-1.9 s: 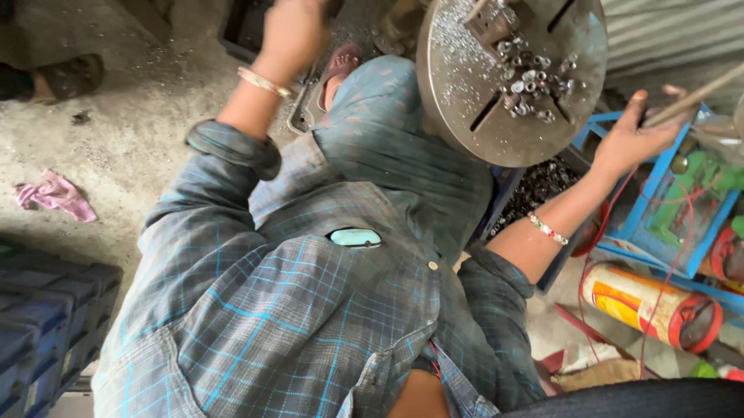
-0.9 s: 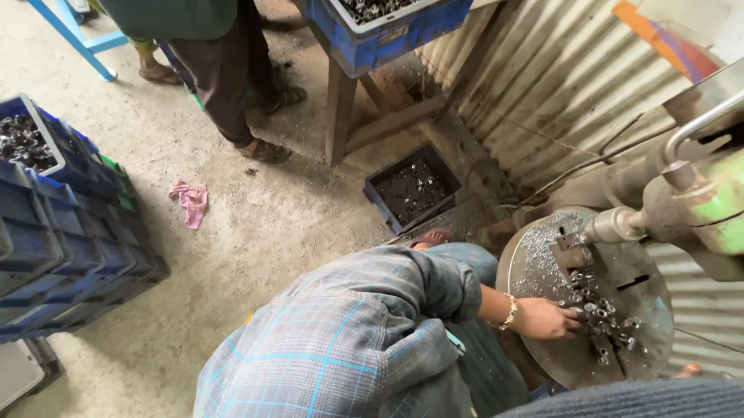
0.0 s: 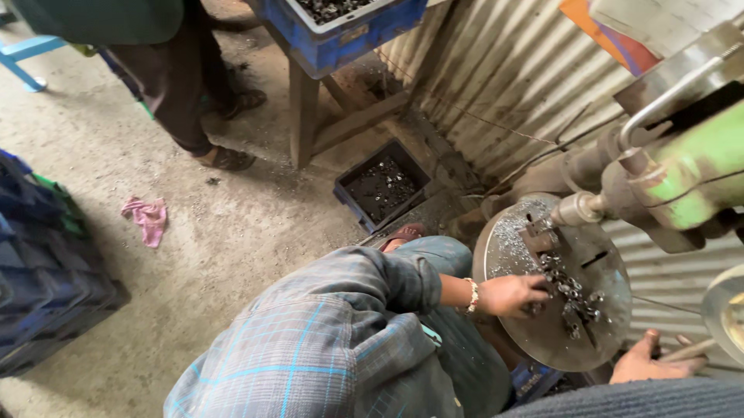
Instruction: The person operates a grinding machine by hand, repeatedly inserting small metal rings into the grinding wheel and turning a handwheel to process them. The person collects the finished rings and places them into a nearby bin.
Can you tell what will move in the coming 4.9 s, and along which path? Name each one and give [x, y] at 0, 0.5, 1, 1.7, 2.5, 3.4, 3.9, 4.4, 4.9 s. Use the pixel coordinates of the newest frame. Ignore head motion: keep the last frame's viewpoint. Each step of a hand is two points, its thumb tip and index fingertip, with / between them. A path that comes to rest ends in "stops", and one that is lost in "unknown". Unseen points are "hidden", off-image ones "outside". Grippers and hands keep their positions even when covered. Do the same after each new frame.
metal feed lever: [691, 351] hidden hidden outside [709, 336] [668, 390] [666, 394] [741, 376] outside
handful of small metal rings: [539, 297] [490, 247] [517, 222] [535, 227] [536, 223] [523, 219] [527, 220] [528, 227] [529, 229]
left hand: [533, 320]/[555, 299] [505, 240]/[492, 247] [518, 227]/[531, 217] [536, 219]/[536, 216] [537, 220]/[539, 220] [534, 203]/[519, 210] [535, 205]/[521, 210] [538, 218]/[525, 225] [545, 221]/[536, 228]
right hand: [648, 332]/[679, 342] [649, 339]/[681, 347] [650, 362]/[675, 369] [680, 359]/[712, 370] [707, 322]/[710, 316] [660, 370]/[660, 368] [660, 372]/[663, 370] [671, 359]/[674, 356] [713, 289]/[724, 286]

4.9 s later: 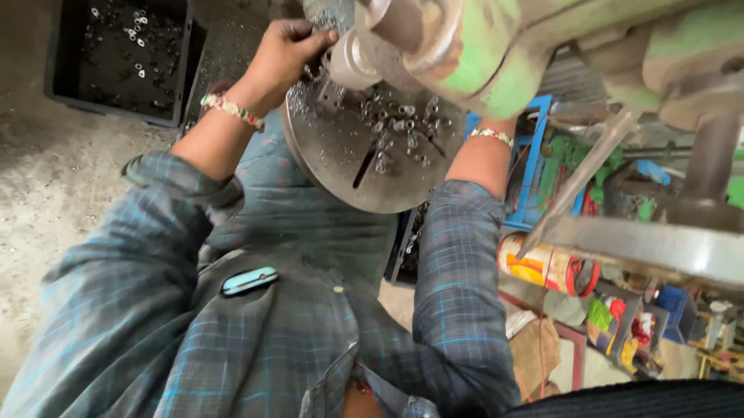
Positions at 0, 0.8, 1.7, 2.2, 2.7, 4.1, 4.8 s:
metal feed lever: [581, 174] [545, 127] [510, 149] hidden hidden [548, 113] [548, 97]
handful of small metal rings: hidden hidden hidden hidden [362, 136] [315, 65] [317, 64]
left hand: [331, 37]/[327, 50] [297, 15]/[293, 26] unknown
right hand: [512, 23]/[520, 13] [485, 141]/[503, 137] [482, 144]/[521, 144] unknown

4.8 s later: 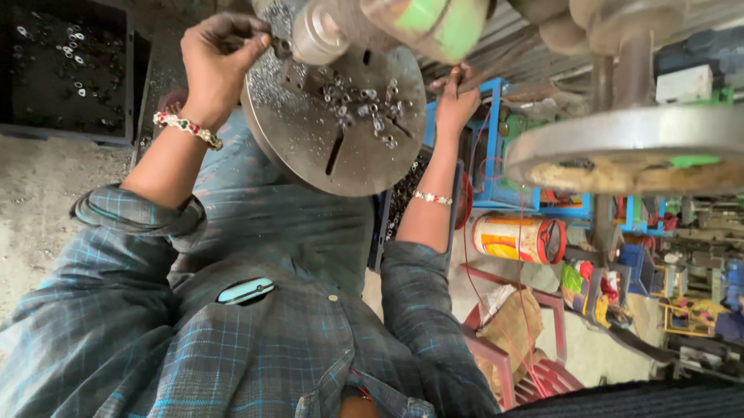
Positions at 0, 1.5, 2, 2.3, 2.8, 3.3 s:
metal feed lever: [494, 66] [492, 79] [488, 72] [550, 131] [489, 86] [486, 83]
handful of small metal rings: [277, 48] [268, 33] [277, 50] [283, 52] [279, 45] [267, 40]
left hand: [268, 39]/[263, 28] [262, 14]/[245, 15] [278, 32]/[274, 49] [284, 35]/[283, 48] [284, 24]/[283, 38] [248, 22]/[247, 29]
right hand: [456, 66]/[460, 54] [446, 109]/[445, 106] [449, 79]/[446, 75] [456, 17]/[456, 12] [441, 103]/[441, 92] [436, 99]/[454, 95]

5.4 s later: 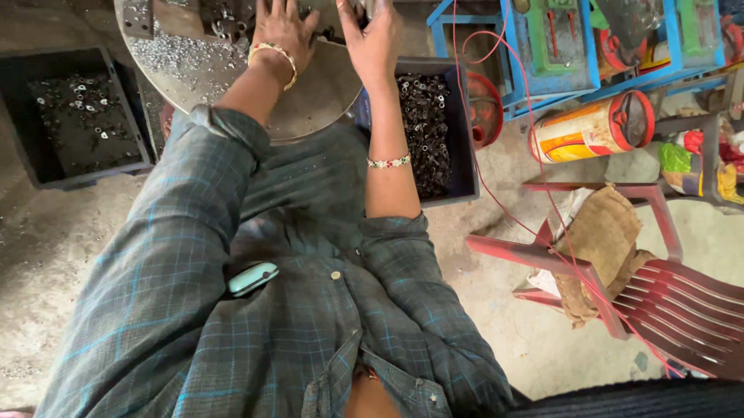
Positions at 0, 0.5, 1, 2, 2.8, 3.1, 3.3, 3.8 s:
metal feed lever: [370, 7] outside [386, 3] [386, 12] [402, 9] [408, 7] stops
handful of small metal rings: hidden [270, 29] [309, 45] outside [136, 18] [149, 24] [150, 1] [153, 2]
left hand: [322, 35]/outside [314, 52]/[328, 16] [313, 55]/[312, 8] outside [105, 6]/[114, 5] outside/[118, 5] [130, 8]/outside [152, 1]/outside

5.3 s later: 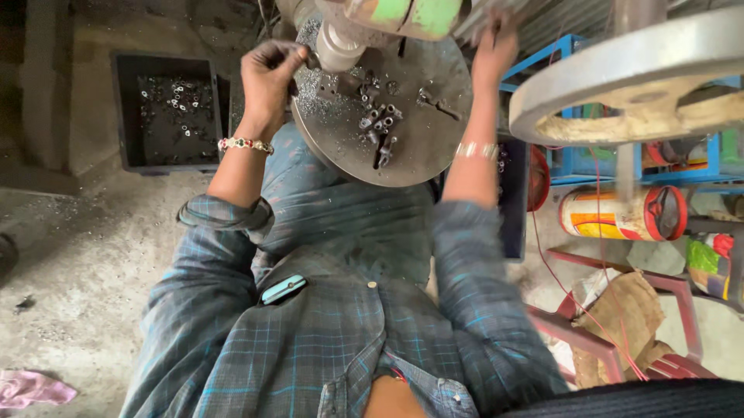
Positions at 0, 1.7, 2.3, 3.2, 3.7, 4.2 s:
metal feed lever: [486, 16] outside [515, 104] [535, 47] [550, 40] [532, 64]
handful of small metal rings: [307, 58] [304, 47] [302, 50] [292, 45] [232, 106] [178, 162]
left hand: [297, 47]/[297, 51] [307, 35]/[306, 56] [287, 26]/[296, 51] [270, 22]/[279, 47] [249, 149]/[231, 162] [168, 129]/[172, 134]
right hand: [494, 3]/outside outside [478, 103]/[502, 78] [480, 77]/[495, 63] [490, 69]/[510, 56] [490, 66]/[513, 54]

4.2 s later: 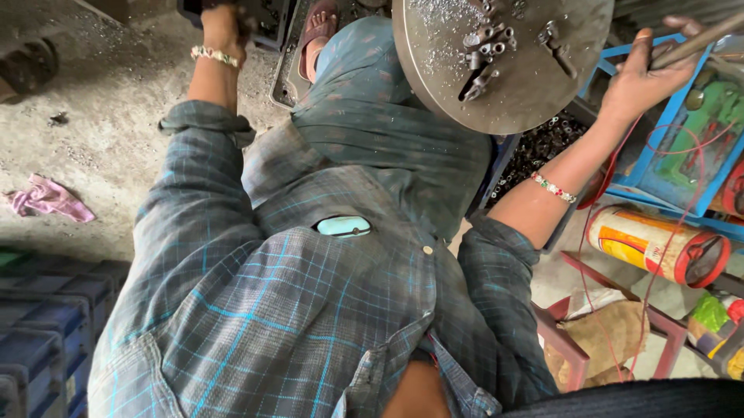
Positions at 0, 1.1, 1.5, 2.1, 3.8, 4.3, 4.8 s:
metal feed lever: [700, 41] [681, 39] [728, 10] outside [646, 66] outside [681, 28]
right hand: [643, 26]/[684, 19] [635, 24]/[671, 17] [632, 27]/[662, 20] outside [641, 44]/[644, 36] outside unknown

